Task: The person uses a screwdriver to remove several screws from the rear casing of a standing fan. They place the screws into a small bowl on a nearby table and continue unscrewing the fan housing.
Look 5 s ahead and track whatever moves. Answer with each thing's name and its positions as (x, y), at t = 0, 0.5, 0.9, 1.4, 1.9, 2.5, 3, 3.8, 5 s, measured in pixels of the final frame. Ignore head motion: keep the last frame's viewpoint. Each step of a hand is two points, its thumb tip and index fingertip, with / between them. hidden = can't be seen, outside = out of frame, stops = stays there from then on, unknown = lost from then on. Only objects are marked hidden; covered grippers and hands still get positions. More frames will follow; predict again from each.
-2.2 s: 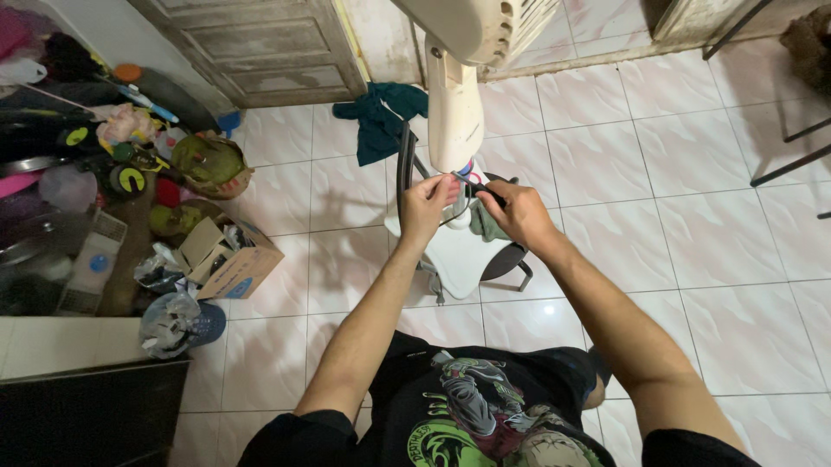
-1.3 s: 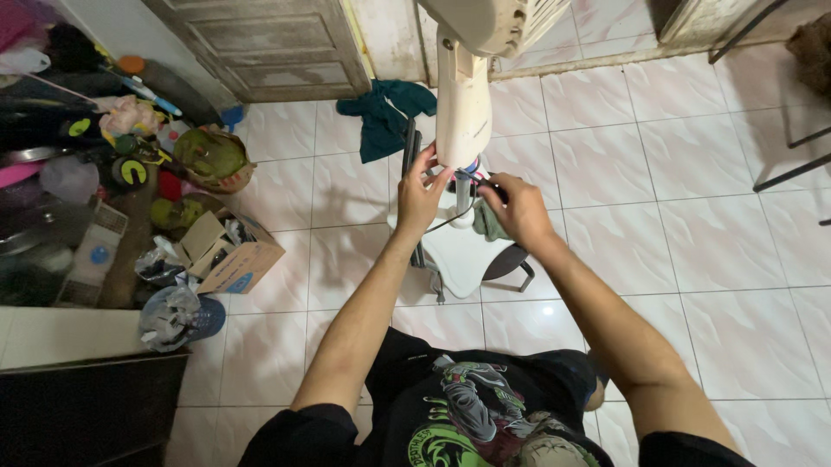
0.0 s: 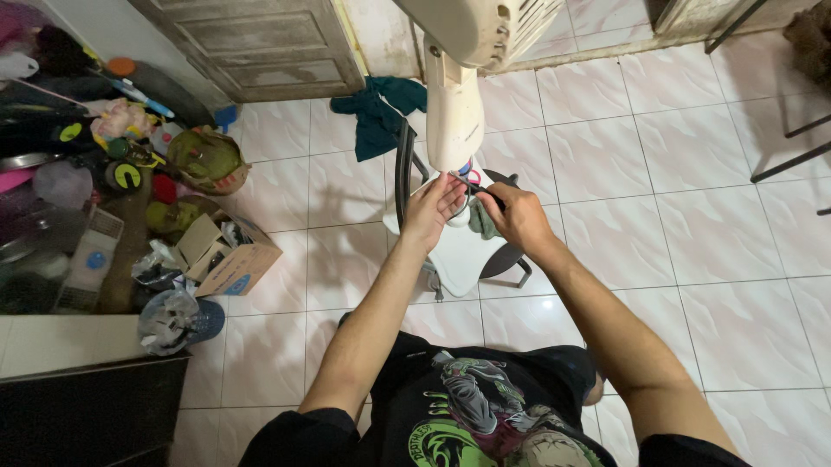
black-handled screwdriver: (480, 191) (484, 203) (489, 216) (600, 232) (801, 224) outside outside outside outside
small metal screw: hidden (462, 191) (445, 188) (536, 209) (744, 188) outside hidden hidden hidden
left hand: (442, 176)/(453, 177) (448, 181)/(453, 183) (437, 186)/(445, 189) (534, 214)/(541, 211) (738, 192)/(738, 186) outside outside outside outside
right hand: (478, 196)/(485, 196) (480, 206)/(486, 204) (494, 222)/(491, 228) (615, 233)/(590, 240) (820, 227)/(782, 233) outside outside outside outside

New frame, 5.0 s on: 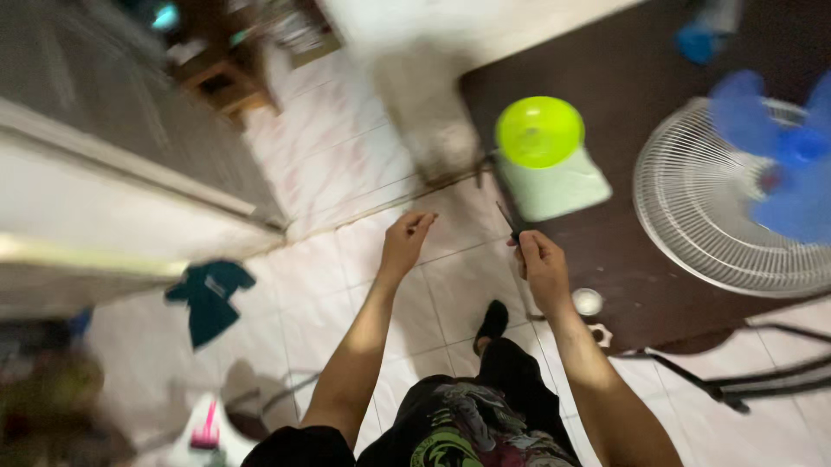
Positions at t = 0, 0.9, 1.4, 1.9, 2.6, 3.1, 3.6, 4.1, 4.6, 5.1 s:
black-handled screwdriver: (513, 232) outside outside outside outside outside outside outside outside outside
cream standing fan body: (208, 438) (208, 438) (208, 438) outside outside outside outside outside outside outside
left hand: (430, 217)/(434, 214) outside outside outside outside outside outside outside outside outside
right hand: (524, 235)/(511, 246) outside outside outside outside outside outside outside outside outside

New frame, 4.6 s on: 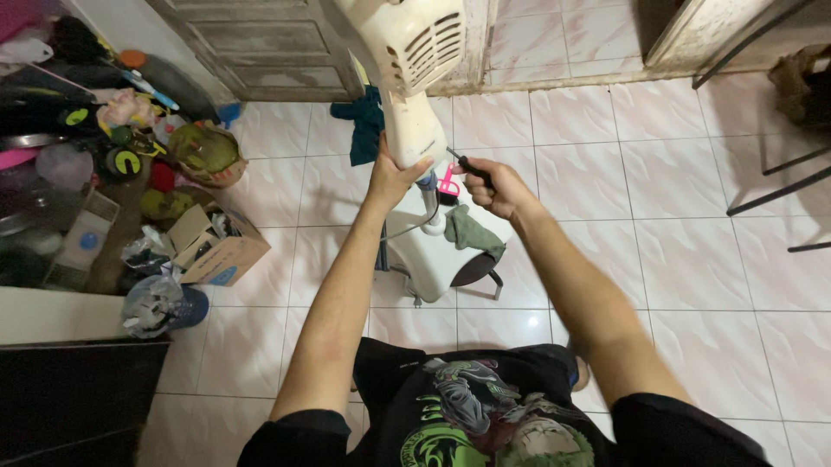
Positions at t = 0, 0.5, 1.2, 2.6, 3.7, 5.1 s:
right hand: (466, 158)/(465, 173) (475, 159)/(473, 175) (471, 166)/(474, 177) (473, 163)/(476, 172) (470, 177)/(474, 183) (468, 177)/(477, 173)

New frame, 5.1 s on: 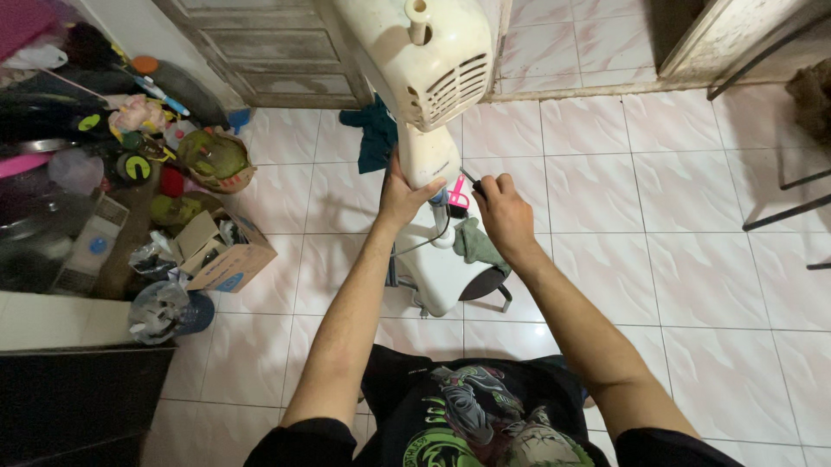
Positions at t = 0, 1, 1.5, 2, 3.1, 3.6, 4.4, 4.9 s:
left hand: (443, 183)/(419, 142) (442, 184)/(417, 141) (444, 183)/(420, 142) (444, 184)/(421, 142) (445, 185)/(417, 143) (446, 221)/(454, 214) (454, 185)/(465, 176) (434, 210)/(432, 204)
right hand: (475, 195)/(485, 191) (485, 190)/(482, 204) (485, 188)/(478, 211) (476, 193)/(489, 181) (479, 198)/(492, 192) (476, 193)/(486, 191) (481, 196)/(489, 200) (479, 188)/(484, 195)

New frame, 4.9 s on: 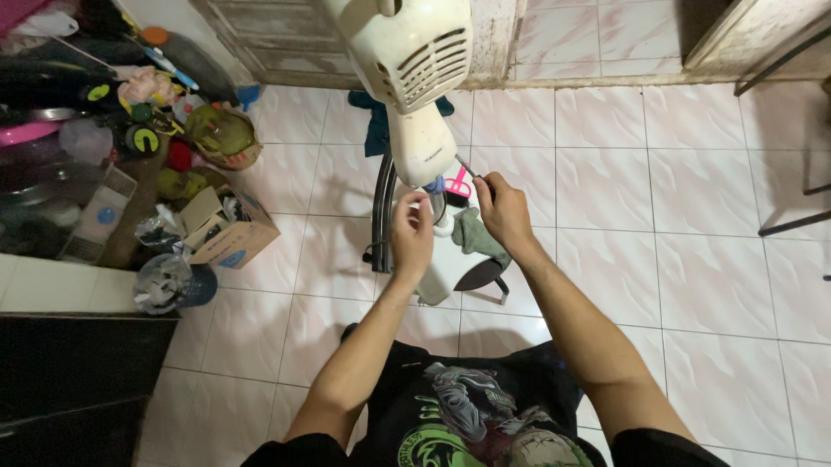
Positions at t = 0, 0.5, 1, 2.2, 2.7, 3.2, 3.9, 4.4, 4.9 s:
black-handled screwdriver: (476, 179) (471, 176) (474, 178) (479, 186) (482, 192) (575, 235) outside outside outside
small metal screw: hidden hidden hidden hidden (462, 172) (517, 178) outside outside hidden
left hand: (429, 202)/(427, 195) (425, 178)/(394, 145) (433, 207)/(433, 199) (450, 170)/(459, 162) (453, 170)/(460, 166) (509, 183)/(519, 181) outside outside outside
right hand: (476, 181)/(481, 188) (466, 181)/(478, 180) (465, 183)/(480, 179) (472, 189)/(487, 194) (476, 198)/(488, 199) (578, 241)/(567, 247) outside outside outside

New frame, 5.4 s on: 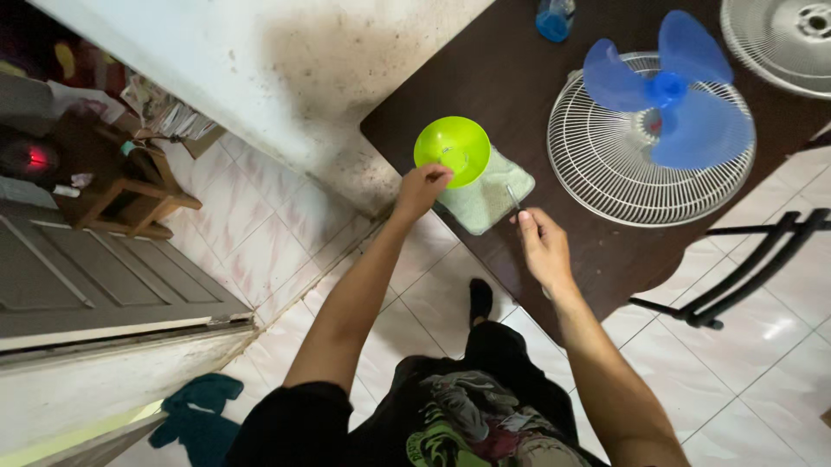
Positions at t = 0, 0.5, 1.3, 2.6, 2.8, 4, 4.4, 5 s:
black-handled screwdriver: (518, 208) (508, 180) (446, 247) outside outside outside outside outside
left hand: (449, 177)/(447, 174) (443, 172)/(443, 169) (389, 266)/(395, 264) outside outside outside outside outside
right hand: (522, 213)/(513, 223) (512, 186)/(505, 197) (451, 249)/(449, 257) outside outside outside outside outside

